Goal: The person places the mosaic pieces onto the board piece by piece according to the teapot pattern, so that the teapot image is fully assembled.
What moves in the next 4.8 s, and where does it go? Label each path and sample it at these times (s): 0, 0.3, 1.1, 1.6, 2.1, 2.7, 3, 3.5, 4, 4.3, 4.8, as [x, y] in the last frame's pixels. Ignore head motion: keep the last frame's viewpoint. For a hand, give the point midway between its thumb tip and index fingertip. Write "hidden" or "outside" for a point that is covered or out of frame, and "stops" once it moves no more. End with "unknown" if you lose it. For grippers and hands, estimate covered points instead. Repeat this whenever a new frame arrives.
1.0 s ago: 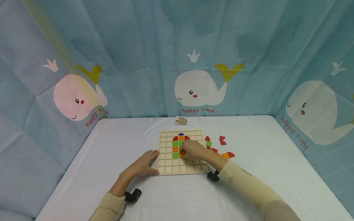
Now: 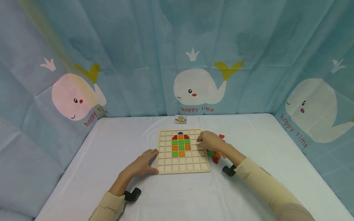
green square tile: hidden hidden [208, 142] [212, 142] [212, 143] [204, 145] [199, 148] [191, 151] [188, 152] stops
right hand: [195, 146] [202, 143] [207, 146] [211, 146] [209, 146] [201, 147] [196, 150] [187, 154] [183, 155] [184, 155] [195, 147]

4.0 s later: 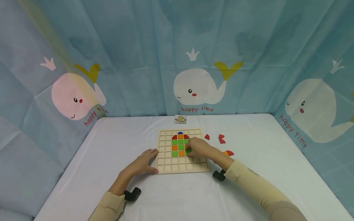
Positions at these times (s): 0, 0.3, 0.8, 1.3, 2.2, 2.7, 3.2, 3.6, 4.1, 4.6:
orange square tile: [225, 153] [225, 153] [225, 153] [225, 153] [224, 153] [217, 151] [201, 152] [188, 154] [179, 155] [175, 158]
right hand: [183, 155] [184, 155] [195, 147] [213, 152] [219, 156] [212, 154] [195, 154] [182, 157] [172, 160] [168, 162]

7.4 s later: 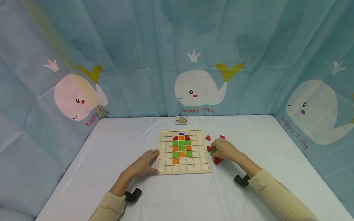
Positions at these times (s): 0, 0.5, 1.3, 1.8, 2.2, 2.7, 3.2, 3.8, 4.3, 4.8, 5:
green square tile: [213, 150] [201, 153] [185, 158] [183, 160] stops
right hand: [209, 154] [197, 155] [180, 162] [178, 163] [178, 164] [191, 155] [207, 153] [216, 161] [219, 162] [217, 160] [214, 159]

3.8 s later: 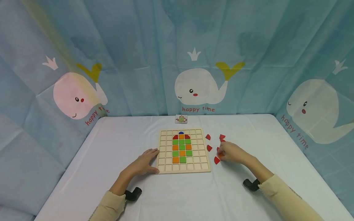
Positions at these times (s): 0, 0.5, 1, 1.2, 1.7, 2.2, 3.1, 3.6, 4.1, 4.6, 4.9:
orange square tile: [221, 157] [223, 158] [222, 156] [218, 156] [207, 155] [196, 156] [189, 158] stops
right hand: [216, 160] [219, 161] [217, 159] [214, 159] [203, 158] [191, 159] [184, 162] [185, 162] [193, 147] [205, 139] [206, 138]

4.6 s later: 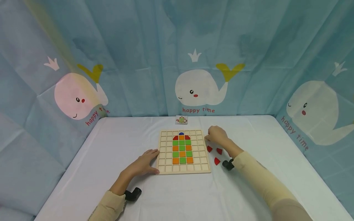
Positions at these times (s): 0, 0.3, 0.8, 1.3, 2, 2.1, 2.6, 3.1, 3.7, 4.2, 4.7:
red quarter-circle tile: [208, 138] [208, 138] [208, 137] [209, 137] [206, 136] [204, 136] [195, 136] [186, 138] [175, 140] [166, 145] [163, 149]
right hand: [205, 140] [206, 139] [206, 138] [208, 139] [203, 138] [201, 138] [191, 138] [182, 141] [171, 143] [163, 147] [159, 151]

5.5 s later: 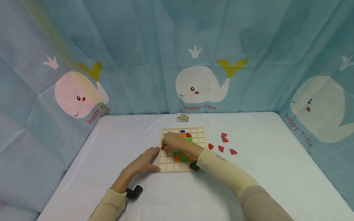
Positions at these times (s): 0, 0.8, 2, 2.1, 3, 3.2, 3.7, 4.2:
red quarter-circle tile: [224, 135] hidden [223, 134] [222, 134] [221, 134] [221, 134] [216, 134] [210, 135]
right hand: [160, 148] [200, 136] [219, 137] [218, 137] [218, 136] [218, 136] [213, 136] [207, 136]

